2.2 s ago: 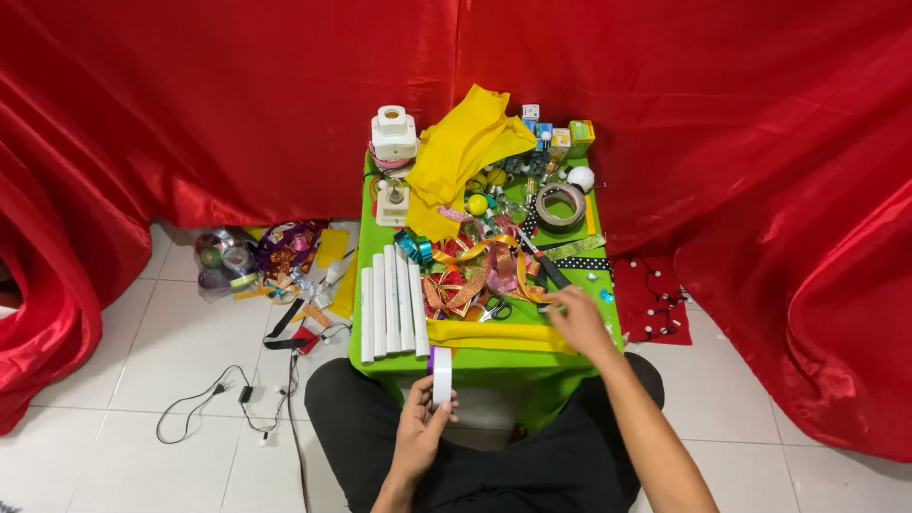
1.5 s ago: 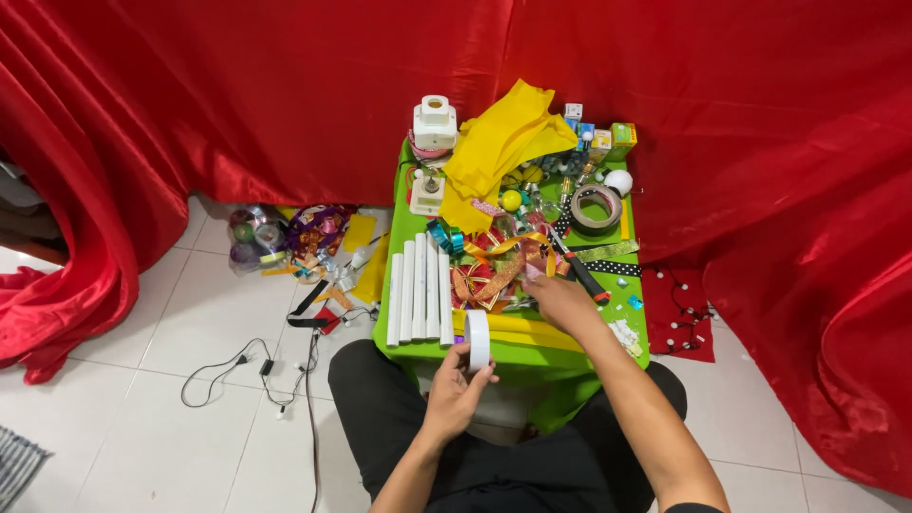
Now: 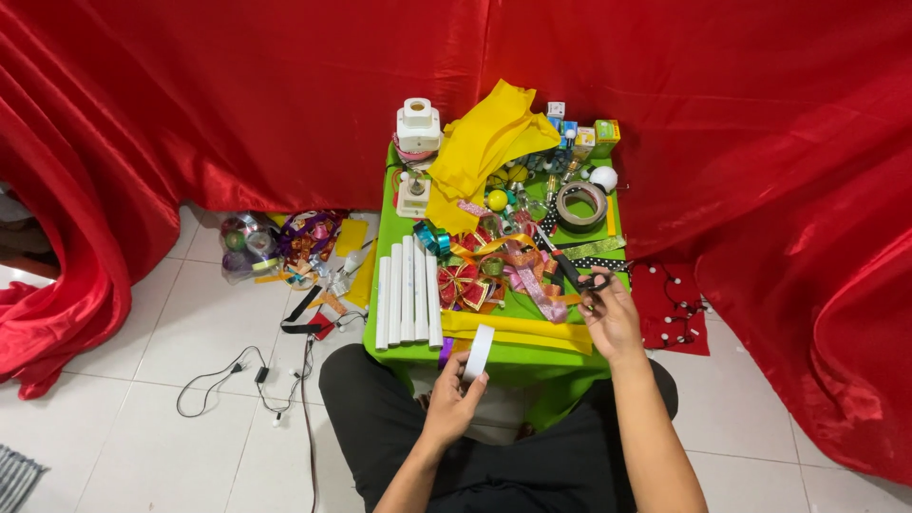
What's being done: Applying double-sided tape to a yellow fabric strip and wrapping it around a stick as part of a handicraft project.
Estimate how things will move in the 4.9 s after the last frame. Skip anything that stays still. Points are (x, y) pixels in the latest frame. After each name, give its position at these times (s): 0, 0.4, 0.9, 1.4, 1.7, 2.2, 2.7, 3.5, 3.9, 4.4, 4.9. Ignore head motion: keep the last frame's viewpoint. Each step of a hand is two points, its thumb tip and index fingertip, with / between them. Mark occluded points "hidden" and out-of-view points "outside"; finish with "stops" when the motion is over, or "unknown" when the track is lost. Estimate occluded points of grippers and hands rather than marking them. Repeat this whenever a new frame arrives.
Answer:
white double-sided tape roll: (479, 352) (477, 346) (487, 332) (490, 336) (490, 337) (490, 335) (491, 335) (484, 329) (490, 327) (436, 347) (434, 352)
black-handled scissors: (591, 284) (587, 294) (558, 333) (550, 343) (551, 344) (556, 344) (554, 344) (543, 378) (546, 374) (582, 304) (587, 258)
left hand: (484, 380)/(481, 358) (481, 373)/(479, 352) (480, 355)/(488, 352) (484, 358)/(499, 352) (485, 362)/(499, 359) (488, 367)/(502, 358) (489, 368)/(504, 357) (486, 361)/(502, 347) (490, 361)/(508, 343) (439, 376)/(455, 358) (437, 374)/(446, 364)
right hand: (600, 282)/(598, 270) (594, 293)/(585, 279) (564, 333)/(547, 316) (547, 352)/(536, 329) (548, 355)/(538, 329) (549, 358)/(544, 322) (544, 359)/(541, 320) (535, 395)/(539, 353) (540, 389)/(549, 344) (581, 321)/(589, 313) (598, 260)/(608, 261)

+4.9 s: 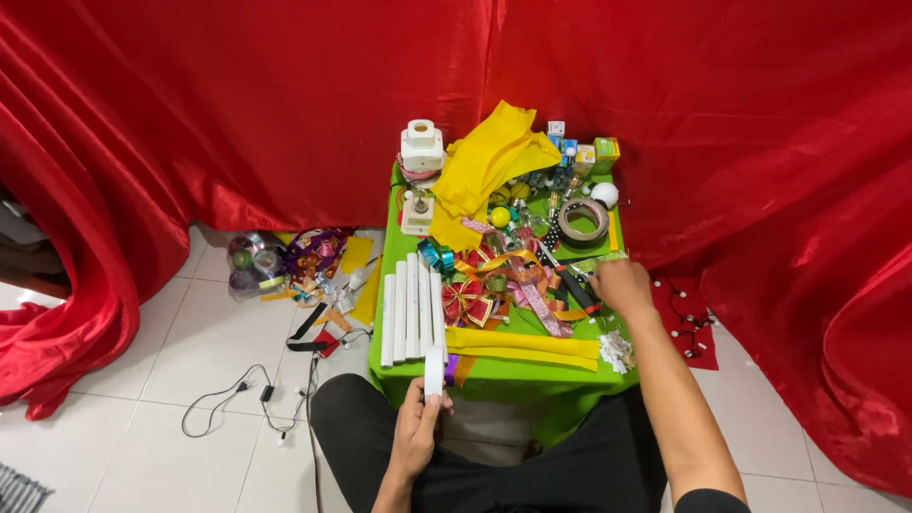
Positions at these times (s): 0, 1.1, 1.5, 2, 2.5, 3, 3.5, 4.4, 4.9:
white double-sided tape roll: (433, 373) (501, 356) (519, 367) (518, 366) (522, 369) (523, 368) (524, 369) (491, 334) (477, 325)
black and red utility knife: (574, 288) (589, 342) (570, 353) (565, 358) (568, 363) (571, 362) (574, 361) (567, 368) (543, 390)
left hand: (437, 396)/(445, 386) (515, 390)/(506, 362) (519, 407)/(527, 378) (503, 392)/(512, 393) (512, 396)/(520, 393) (515, 400)/(519, 392) (517, 405)/(524, 388) (485, 363)/(494, 356) (474, 358)/(481, 344)
right hand: (597, 278)/(607, 279) (586, 348)/(578, 352) (543, 366)/(557, 364) (537, 370)/(551, 367) (538, 373)/(553, 368) (540, 373)/(555, 367) (544, 370)/(557, 367) (560, 381)/(552, 374) (545, 404)/(547, 378)

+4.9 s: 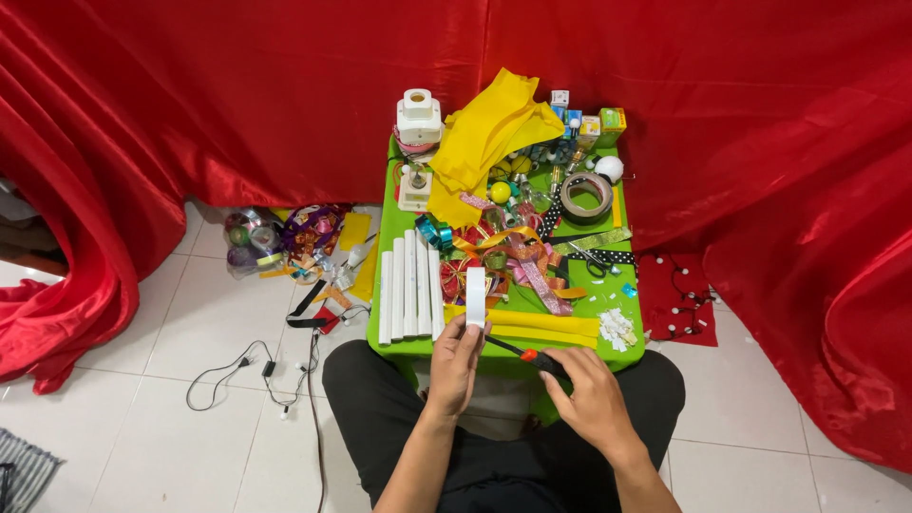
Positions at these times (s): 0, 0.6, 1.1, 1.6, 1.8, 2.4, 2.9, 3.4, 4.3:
black and red utility knife: (542, 362) (536, 360) (530, 357) (526, 353) (525, 352) (522, 352) (526, 352) stops
right hand: (544, 376)/(546, 350) (538, 377)/(540, 350) (533, 372)/(533, 347) (530, 369)/(531, 344) (531, 368)/(531, 343) (525, 367)/(527, 341) (530, 367)/(531, 341) (527, 365)/(529, 340) (534, 363)/(534, 338)

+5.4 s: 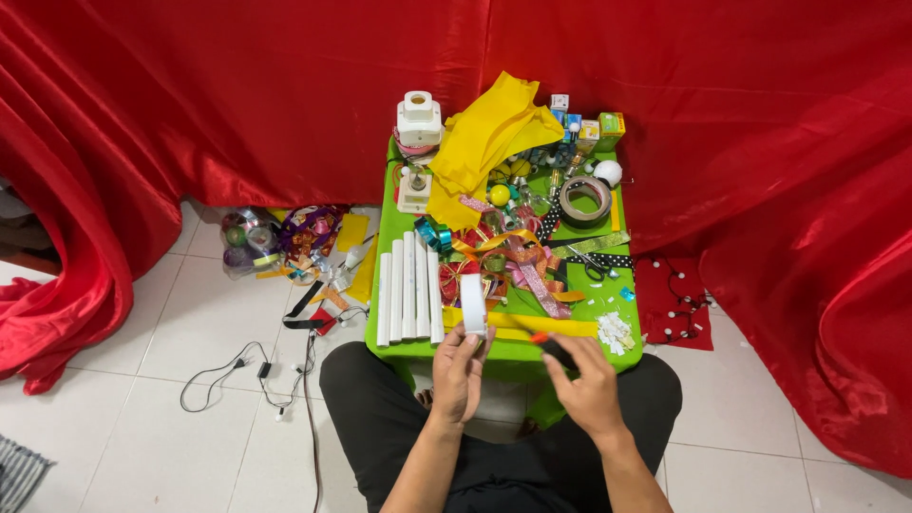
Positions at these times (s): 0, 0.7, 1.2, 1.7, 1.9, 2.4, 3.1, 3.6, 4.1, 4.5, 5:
white double-sided tape roll: (473, 305) (451, 325) (490, 346) (559, 300) (588, 272) stops
black and red utility knife: (551, 348) (603, 272) (595, 285) stops
small white piece of tape: hidden (449, 357) (482, 379) (470, 377) (467, 373) (473, 366) (502, 372) (510, 356) (517, 341) stops
left hand: (473, 338)/(481, 322) (448, 361)/(454, 337) (480, 387)/(488, 360) (472, 382)/(479, 355) (466, 376)/(476, 362) (473, 369)/(474, 360) (499, 377)/(496, 364) (496, 368)/(501, 356) (500, 359)/(508, 342) (504, 351)/(507, 337) (508, 340)/(508, 337)
right hand: (546, 360)/(551, 336) (602, 286)/(612, 272) (542, 334)/(540, 297) (578, 313)/(581, 296) (600, 279)/(610, 276) (548, 322)/(547, 303) (512, 379)/(510, 375) (544, 356)/(542, 354) (526, 337)/(533, 334) (525, 338)/(528, 336) (522, 339)/(526, 338)

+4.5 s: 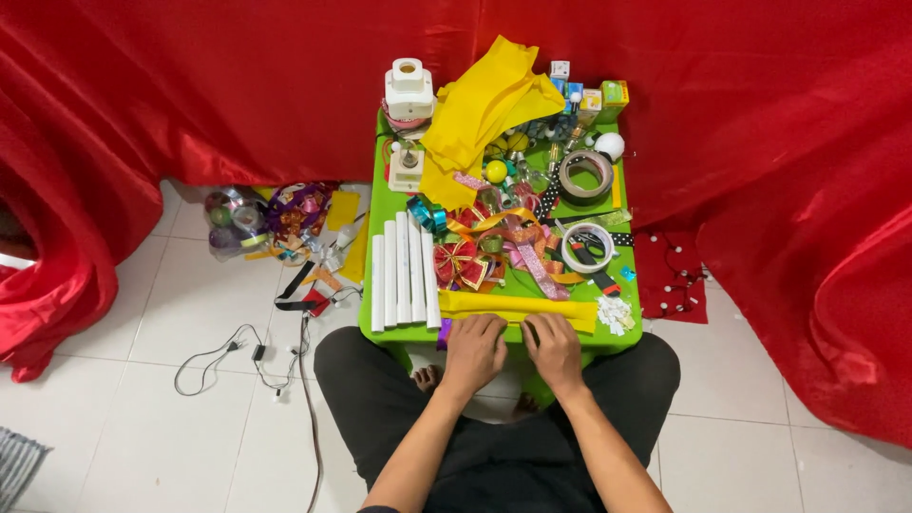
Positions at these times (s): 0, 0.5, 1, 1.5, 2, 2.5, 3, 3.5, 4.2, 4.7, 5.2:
left hand: (501, 336)/(504, 321) (505, 324)/(505, 322) (506, 326)/(507, 324) (497, 329)/(505, 325) (496, 330)/(505, 324) (501, 335)/(511, 327) (511, 337)/(511, 327) (509, 336)/(509, 325) (499, 334)/(505, 319) (493, 320)/(494, 315) (492, 318)/(490, 310)
right hand: (522, 322)/(526, 321) (519, 324)/(523, 323) (520, 325)/(523, 324) (522, 326)/(524, 325) (526, 328)/(520, 326) (525, 327)/(522, 326) (515, 348)/(511, 330) (517, 355)/(515, 327) (532, 333)/(530, 318) (529, 320)/(528, 315) (531, 321)/(532, 315)

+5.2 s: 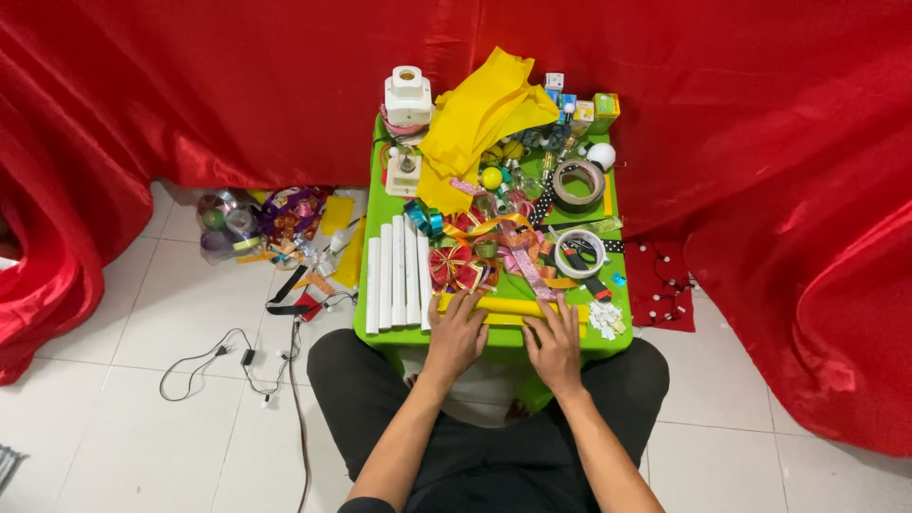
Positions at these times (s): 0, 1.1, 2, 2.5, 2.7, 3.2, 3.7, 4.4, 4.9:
left hand: (485, 323)/(484, 315) (494, 317)/(505, 305) (502, 320)/(508, 317) (499, 325)/(509, 314) (501, 321)/(509, 316) (501, 320)/(508, 315) (501, 322)/(503, 322) (507, 323)/(503, 326) (505, 324)/(497, 326)

